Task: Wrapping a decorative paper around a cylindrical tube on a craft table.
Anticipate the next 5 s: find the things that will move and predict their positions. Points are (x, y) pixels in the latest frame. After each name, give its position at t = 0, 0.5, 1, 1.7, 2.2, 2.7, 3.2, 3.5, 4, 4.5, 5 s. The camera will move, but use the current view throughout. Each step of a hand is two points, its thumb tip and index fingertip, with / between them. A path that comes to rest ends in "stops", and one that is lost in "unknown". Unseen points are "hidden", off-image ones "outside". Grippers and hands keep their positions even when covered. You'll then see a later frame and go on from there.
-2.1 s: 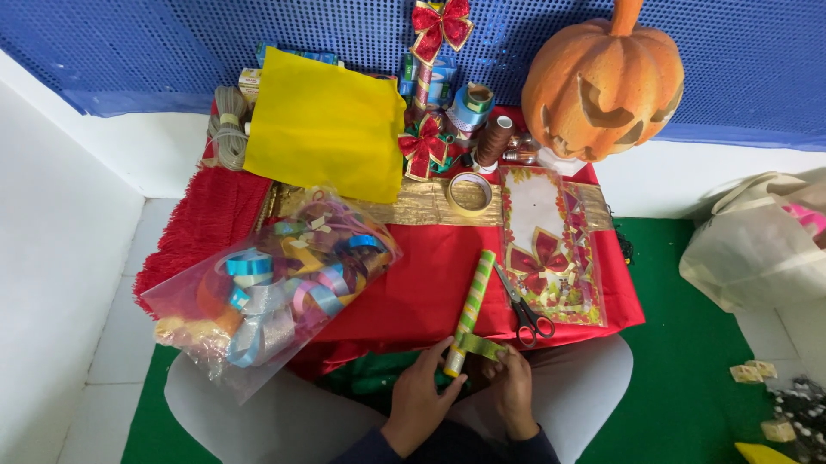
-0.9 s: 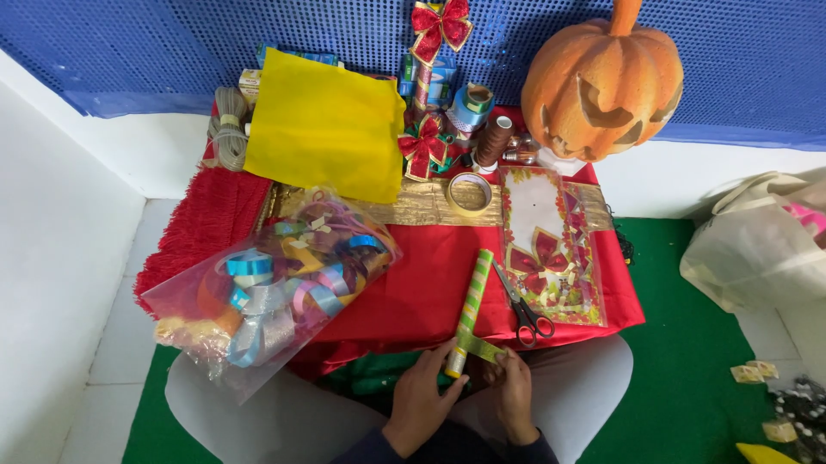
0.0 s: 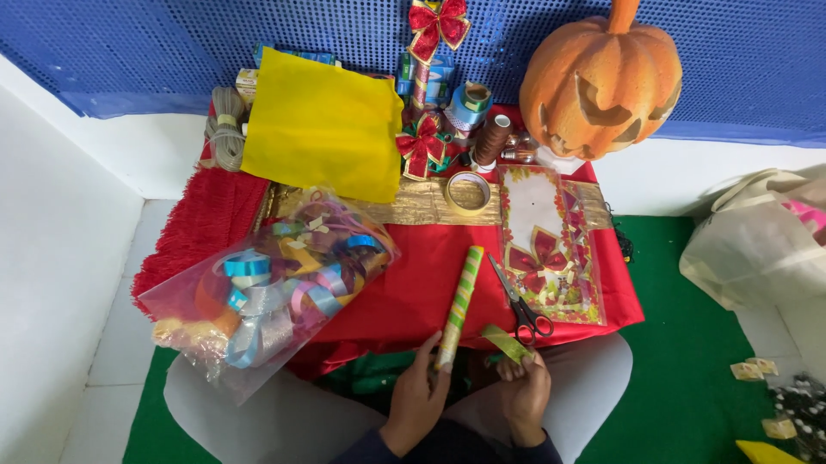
yellow tube with green spiral stripes: (460, 307) (446, 305) (457, 305) (465, 311) (473, 311) (476, 314) (472, 313) (469, 312) (468, 314) (464, 316) (449, 319)
green ribbon strip: (505, 343) (511, 345) (482, 349) (476, 345) (483, 344) (483, 346) (481, 344) (477, 343) (470, 347) stops
left hand: (449, 367)/(439, 332) (421, 351)/(429, 342) (449, 365)/(432, 334) (461, 374)/(458, 344) (463, 376)/(463, 345) (463, 376)/(458, 350) (464, 376)/(452, 338) (463, 376)/(449, 333) (464, 370)/(463, 351) (460, 373)/(471, 355) (464, 378)/(473, 353)
right hand: (524, 359)/(525, 374) (524, 357)/(522, 370) (505, 352)/(506, 369) (491, 338)/(468, 358) (482, 345)/(482, 356) (480, 345)/(484, 361) (473, 346)/(475, 352) (478, 344)/(482, 359) (474, 349)/(476, 360) (472, 351)/(479, 354) (469, 350)/(475, 342)

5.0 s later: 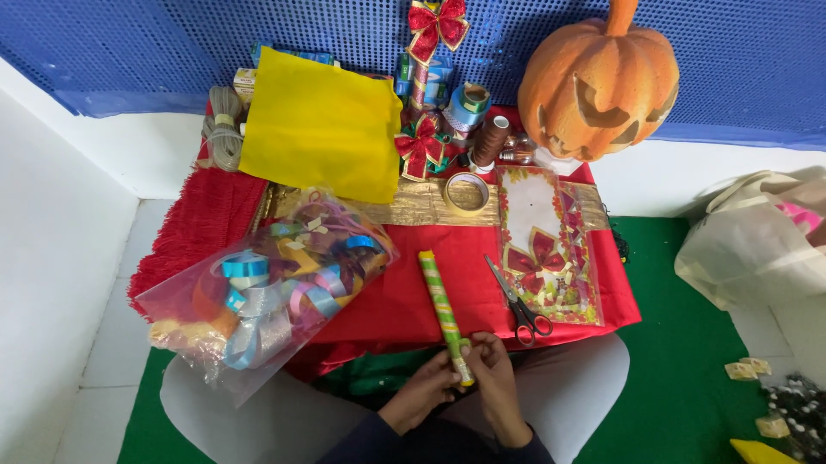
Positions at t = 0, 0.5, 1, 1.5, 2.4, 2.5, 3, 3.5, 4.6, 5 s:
yellow tube with green spiral stripes: (445, 317) (440, 319) (436, 318) (434, 321) (435, 324) (435, 324) (440, 326) (452, 320) (459, 326) (478, 283)
green ribbon strip: (461, 345) (457, 346) (451, 347) (448, 350) (452, 354) (450, 354) (449, 355) (451, 355) (449, 350) (453, 316)
left hand: (461, 375)/(469, 351) (460, 375)/(469, 352) (448, 349)/(457, 354) (440, 347)/(451, 362) (440, 354)/(454, 352) (439, 353)/(452, 355) (444, 359)/(454, 364) (458, 368)/(444, 367) (449, 376)/(428, 378) (455, 328)/(433, 331)
right hand: (465, 347)/(472, 339) (463, 348)/(468, 355) (455, 356)/(458, 356) (453, 364)/(453, 352) (469, 356)/(467, 355) (464, 360)/(463, 359) (464, 361)/(463, 360) (462, 360)/(460, 359) (454, 349)/(452, 350) (465, 307)/(464, 311)

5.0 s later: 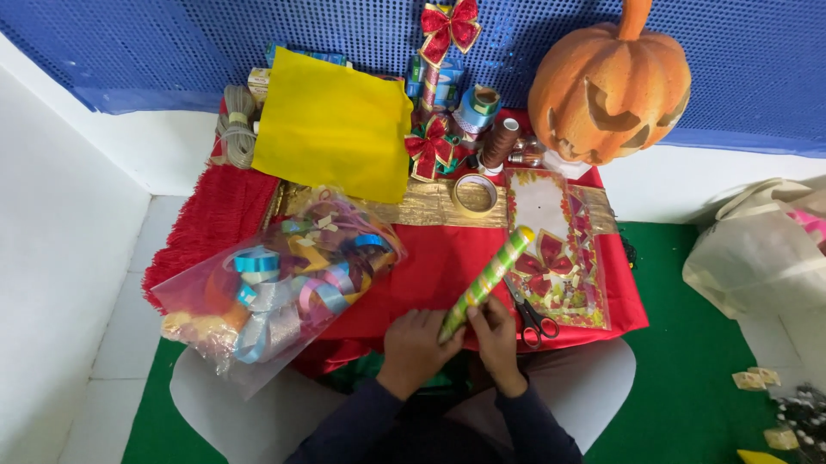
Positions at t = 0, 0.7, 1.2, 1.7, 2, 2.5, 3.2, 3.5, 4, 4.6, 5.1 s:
yellow tube with green spiral stripes: (485, 284) (488, 254) (481, 253) (463, 246) (449, 238) (456, 241) (450, 248) (451, 249) (432, 253) stops
green ribbon strip: (460, 316) (458, 281) (454, 281) (446, 279) (441, 280) (445, 284) (452, 283) (453, 285) (452, 287) (463, 284) (459, 284)
left hand: (462, 327)/(439, 330) (458, 294)/(439, 280) (456, 295)/(436, 283) (451, 294)/(433, 292) (441, 290)/(431, 287) (442, 289)/(432, 293) (445, 289)/(435, 294) (445, 289)/(437, 291) (451, 293)/(436, 294) stops
right hand: (472, 307)/(471, 311) (471, 274)/(467, 263) (465, 273)/(463, 266) (472, 265)/(459, 272) (447, 279)/(447, 275) (452, 279)/(450, 279) (457, 277)/(457, 277) (457, 278)/(457, 279) (457, 278)/(455, 280) (480, 283)/(477, 281) (566, 283)/(569, 271)

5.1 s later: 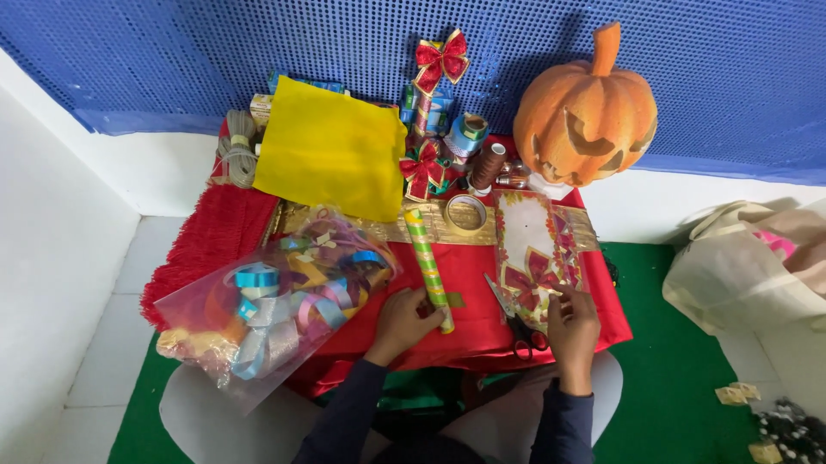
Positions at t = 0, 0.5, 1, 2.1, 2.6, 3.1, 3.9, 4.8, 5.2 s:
yellow tube with green spiral stripes: (430, 271) (428, 269) (426, 271) (424, 270) (423, 271) (419, 269) (412, 274) stops
right hand: (554, 297)/(556, 286) (508, 291)/(507, 285) (562, 298)/(558, 285) (537, 295)/(543, 295) (537, 292)/(542, 295) (443, 332)/(475, 299) (443, 326)/(474, 305) (446, 309)/(481, 285) (442, 309)/(480, 286)

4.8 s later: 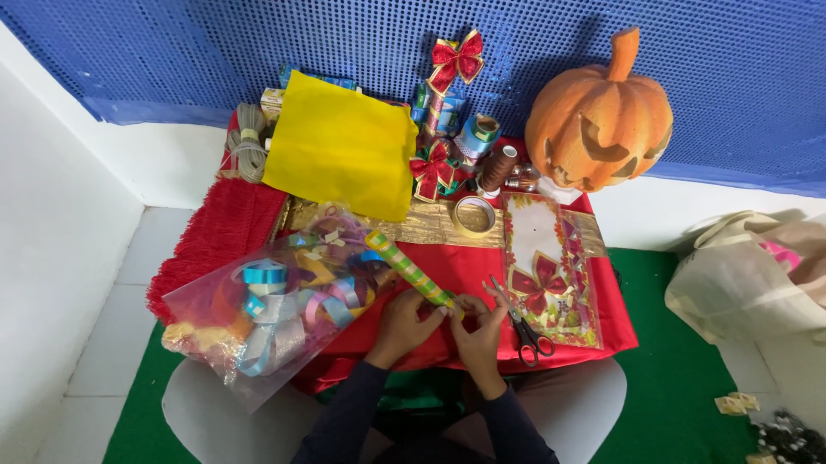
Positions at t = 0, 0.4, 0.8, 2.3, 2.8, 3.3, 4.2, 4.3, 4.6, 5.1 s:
right hand: (452, 311)/(488, 288) (449, 311)/(487, 289) (479, 320)/(476, 322) (451, 309)/(456, 307) (453, 309)/(458, 305) (453, 308)/(464, 289) (448, 308)/(460, 291) (451, 308)/(463, 291) (455, 305)/(464, 291) (449, 311)/(461, 295)

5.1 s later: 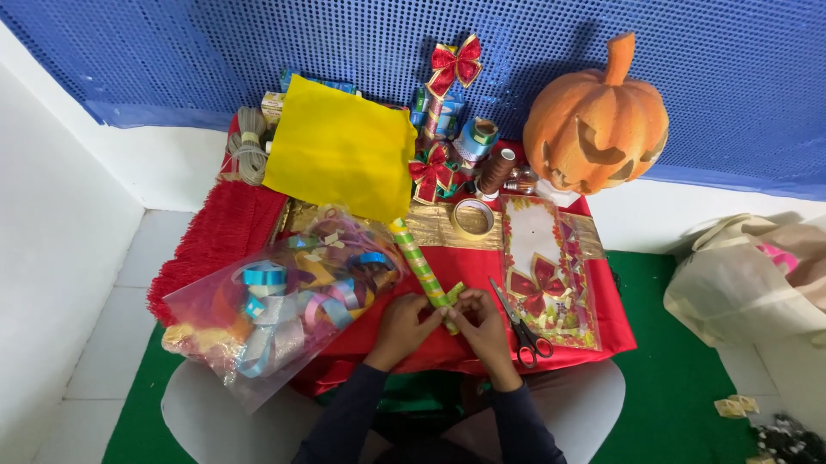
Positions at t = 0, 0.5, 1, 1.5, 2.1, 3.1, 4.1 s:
green ribbon strip: (454, 293) (457, 291) (458, 293) (461, 297) (461, 301) (456, 312) (445, 306)
left hand: (447, 310)/(433, 316) (441, 310)/(432, 313) (444, 311)/(440, 310) (451, 312)/(444, 313) (436, 302)/(433, 294) (439, 302)/(433, 298) (429, 293)/(423, 287)
right hand: (448, 313)/(459, 296) (464, 301)/(472, 280) (456, 302)/(460, 301) (464, 304)/(467, 303) (461, 306)/(468, 304) (466, 308)/(468, 304) (445, 319)/(449, 302)

